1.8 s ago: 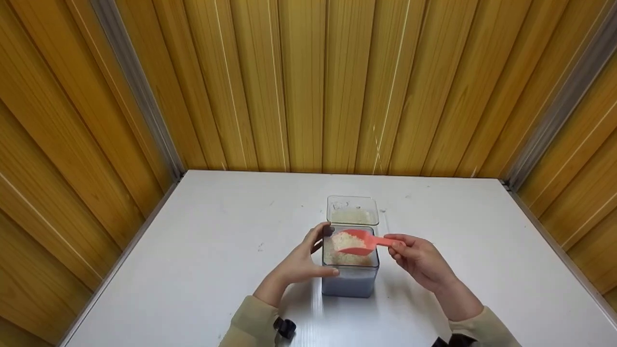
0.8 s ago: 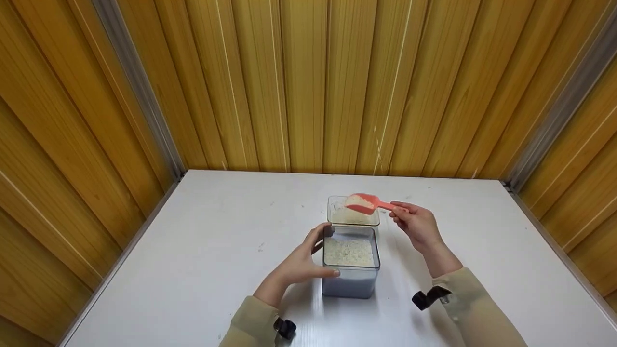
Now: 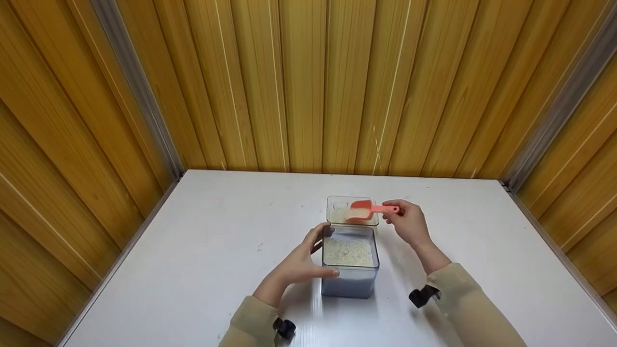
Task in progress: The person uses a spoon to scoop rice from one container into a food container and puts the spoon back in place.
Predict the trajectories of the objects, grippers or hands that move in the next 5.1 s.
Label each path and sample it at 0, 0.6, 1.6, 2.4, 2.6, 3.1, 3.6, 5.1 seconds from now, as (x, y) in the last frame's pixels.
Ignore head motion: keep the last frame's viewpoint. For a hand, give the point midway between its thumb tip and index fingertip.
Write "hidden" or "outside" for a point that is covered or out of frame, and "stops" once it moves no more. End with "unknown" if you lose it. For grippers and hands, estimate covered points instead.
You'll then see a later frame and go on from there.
pink plastic scoop: (369, 209) (373, 208) (373, 229) (365, 247) (363, 248) (367, 248) (366, 249) (359, 248)
right hand: (390, 210) (391, 209) (398, 229) (378, 249) (377, 250) (381, 246) stops

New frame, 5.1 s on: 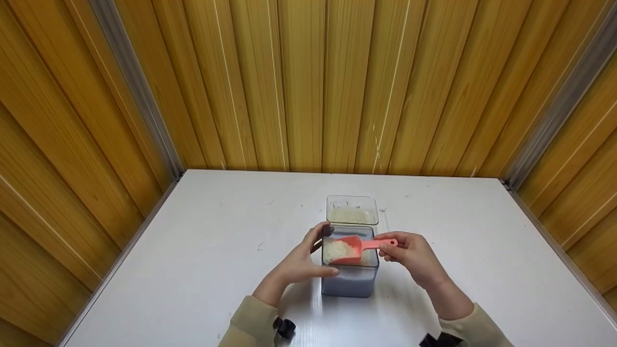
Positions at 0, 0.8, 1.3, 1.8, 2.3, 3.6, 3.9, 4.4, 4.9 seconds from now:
pink plastic scoop: (359, 248) (362, 244) (368, 237) (376, 224) (384, 208) stops
right hand: (383, 246) (386, 244) (393, 238) (406, 228) (414, 216) (409, 215) (407, 216) stops

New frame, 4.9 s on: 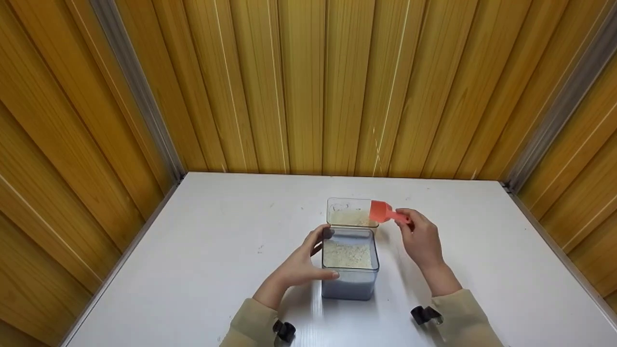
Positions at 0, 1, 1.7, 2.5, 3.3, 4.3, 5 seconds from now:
pink plastic scoop: (387, 212) (370, 237) (363, 250) (352, 252) (355, 249) (361, 246) (365, 240)
right hand: (403, 218) (397, 237) (381, 250) (369, 250) (378, 245) (383, 242) (391, 237)

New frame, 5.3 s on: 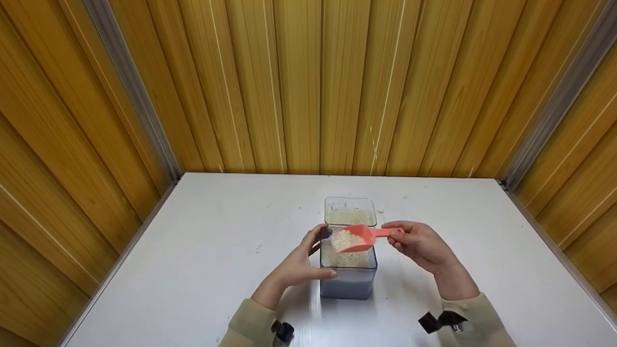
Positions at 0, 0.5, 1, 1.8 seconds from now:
pink plastic scoop: (365, 237) (369, 228) (374, 213) (370, 210)
right hand: (392, 234) (396, 227) (400, 218) (392, 214)

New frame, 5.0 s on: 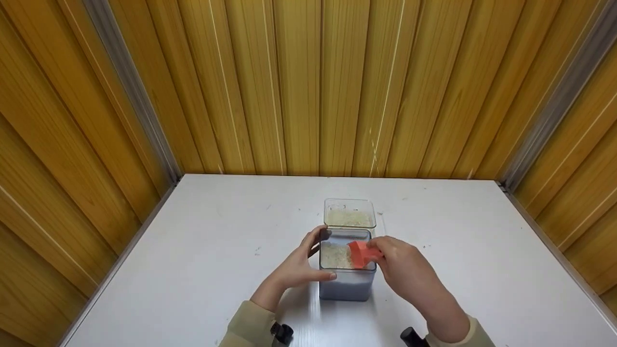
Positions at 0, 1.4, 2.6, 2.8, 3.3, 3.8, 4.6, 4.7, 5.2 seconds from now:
pink plastic scoop: (363, 254) (353, 255) (354, 250) (355, 249) (357, 247) (360, 244) (372, 213) stops
right hand: (374, 257) (369, 253) (375, 244) (376, 244) (378, 243) (384, 239) (399, 219) stops

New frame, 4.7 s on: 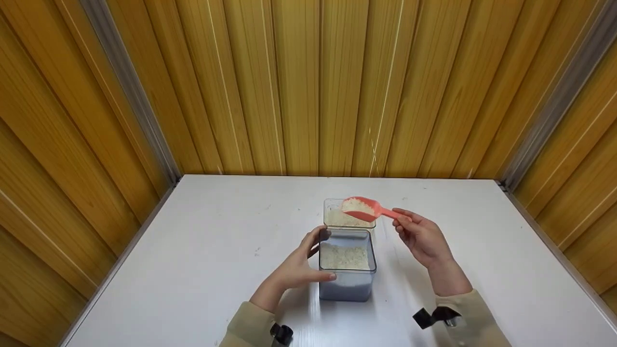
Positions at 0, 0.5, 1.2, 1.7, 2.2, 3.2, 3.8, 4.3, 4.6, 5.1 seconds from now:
pink plastic scoop: (372, 210) (375, 213) (381, 215) (384, 213) (385, 203) (367, 244) (359, 254) (356, 259) stops
right hand: (400, 217) (400, 219) (400, 220) (398, 219) (410, 210) (388, 245) (373, 256) (370, 261) (369, 258) (368, 253)

